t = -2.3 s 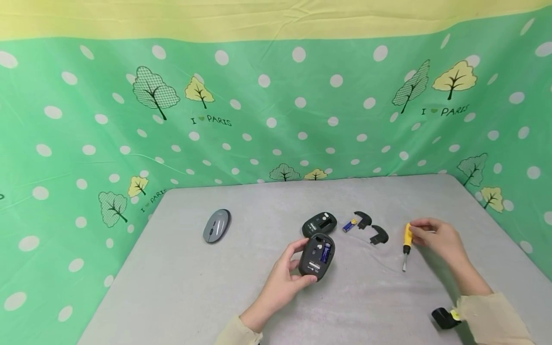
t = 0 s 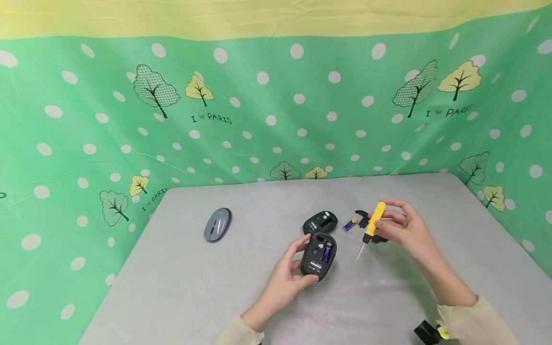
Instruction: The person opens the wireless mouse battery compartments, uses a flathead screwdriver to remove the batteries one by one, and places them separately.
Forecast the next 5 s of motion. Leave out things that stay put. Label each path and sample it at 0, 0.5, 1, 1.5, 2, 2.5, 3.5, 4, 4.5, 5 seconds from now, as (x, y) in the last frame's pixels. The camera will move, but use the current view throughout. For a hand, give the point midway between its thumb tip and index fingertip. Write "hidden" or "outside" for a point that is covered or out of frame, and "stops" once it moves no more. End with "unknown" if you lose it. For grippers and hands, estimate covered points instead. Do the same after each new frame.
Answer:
yellow-handled flathead screwdriver: (371, 229) (365, 222) (363, 221) (357, 222) (348, 228) (354, 217) (354, 221) (361, 212) (353, 220) (357, 221)
blue battery: (327, 252) (329, 253) (329, 254) (329, 254) (332, 252) (325, 246) (325, 248) (322, 242) (326, 244) (327, 248)
left hand: (312, 258) (314, 260) (315, 261) (315, 261) (316, 257) (310, 250) (310, 252) (308, 247) (309, 248) (311, 252)
right hand: (378, 214) (372, 207) (373, 207) (366, 213) (348, 221) (366, 208) (363, 214) (374, 202) (361, 215) (366, 212)

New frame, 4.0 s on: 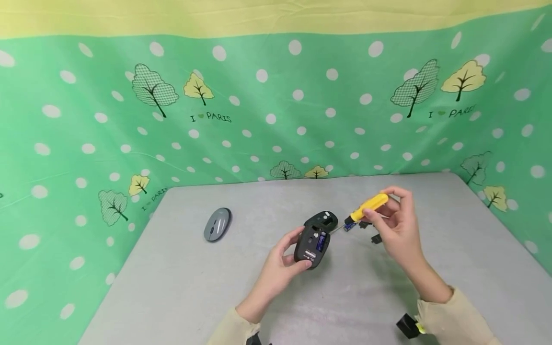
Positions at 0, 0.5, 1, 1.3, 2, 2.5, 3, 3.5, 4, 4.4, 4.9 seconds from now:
yellow-handled flathead screwdriver: (360, 213) (352, 221) (357, 222) (362, 218) (366, 217) (378, 217) (389, 220) (398, 223) (405, 227) (410, 233) (410, 245)
blue battery: (321, 242) (324, 244) (326, 248) (327, 250) stops
right hand: (373, 203) (360, 216) (365, 213) (371, 209) (378, 205) (391, 205) (402, 207) (407, 208) (412, 212) (415, 217) (412, 230)

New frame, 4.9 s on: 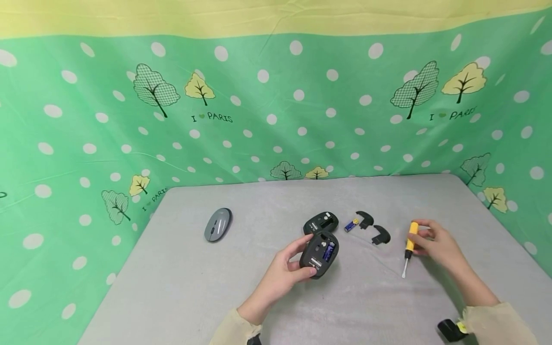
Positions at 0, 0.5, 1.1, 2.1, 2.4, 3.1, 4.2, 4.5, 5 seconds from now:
blue battery: (329, 251) (329, 251) (330, 252) (331, 251) (331, 251) (331, 250) (331, 249) (333, 247) (350, 231)
right hand: (411, 231) (409, 237) (393, 235) (348, 242) (338, 246) (331, 248) (333, 242) (338, 239) (356, 226)

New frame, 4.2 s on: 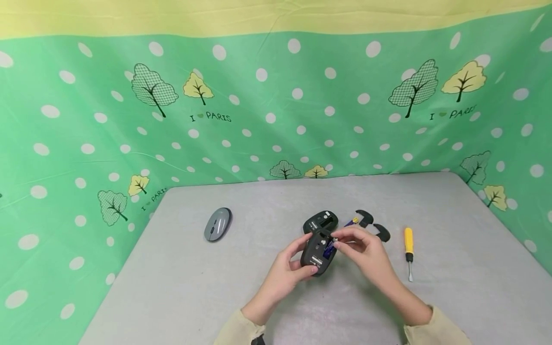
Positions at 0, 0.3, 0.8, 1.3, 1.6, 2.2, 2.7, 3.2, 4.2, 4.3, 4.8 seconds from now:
black wireless mouse: (319, 251) (319, 251) (317, 253) (315, 256) (316, 254) (318, 250) (319, 246) (321, 243) (326, 241) stops
blue battery: (329, 248) (332, 246) (349, 230) (360, 224) (361, 225) (362, 235) stops
left hand: (312, 252) (313, 253) (311, 254) (310, 258) (311, 255) (314, 252) (315, 248) (316, 245) (323, 242) stops
right hand: (332, 241) (337, 238) (355, 225) (366, 218) (369, 218) (365, 228) (365, 230) (367, 229) (366, 231) stops

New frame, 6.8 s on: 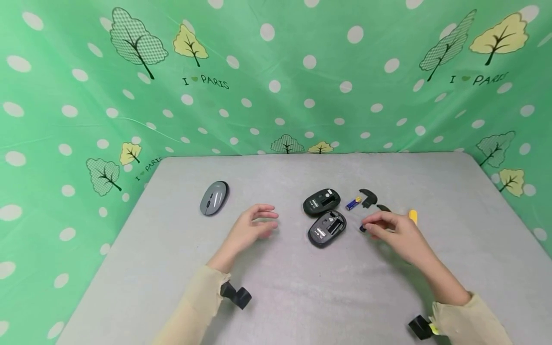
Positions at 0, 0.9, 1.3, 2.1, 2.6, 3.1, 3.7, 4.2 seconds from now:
left hand: (271, 217) (243, 204) (230, 198) (213, 193) (211, 193) (210, 194) stops
right hand: (363, 225) (353, 232) (351, 234) unknown

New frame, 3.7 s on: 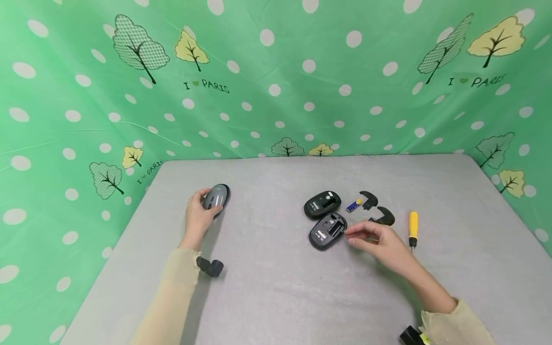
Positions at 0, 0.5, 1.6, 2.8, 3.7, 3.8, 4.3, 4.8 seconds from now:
gray wireless mouse: (216, 200) (217, 200) (222, 198) (269, 200) (297, 215) (302, 217) (311, 219) (316, 208)
left hand: (209, 198) (209, 199) (213, 196) (258, 200) (287, 215) (291, 217) (299, 217) (302, 206)
right hand: (346, 239) (345, 239) (343, 239) (331, 235) (318, 216) (317, 213) (319, 210) (323, 195)

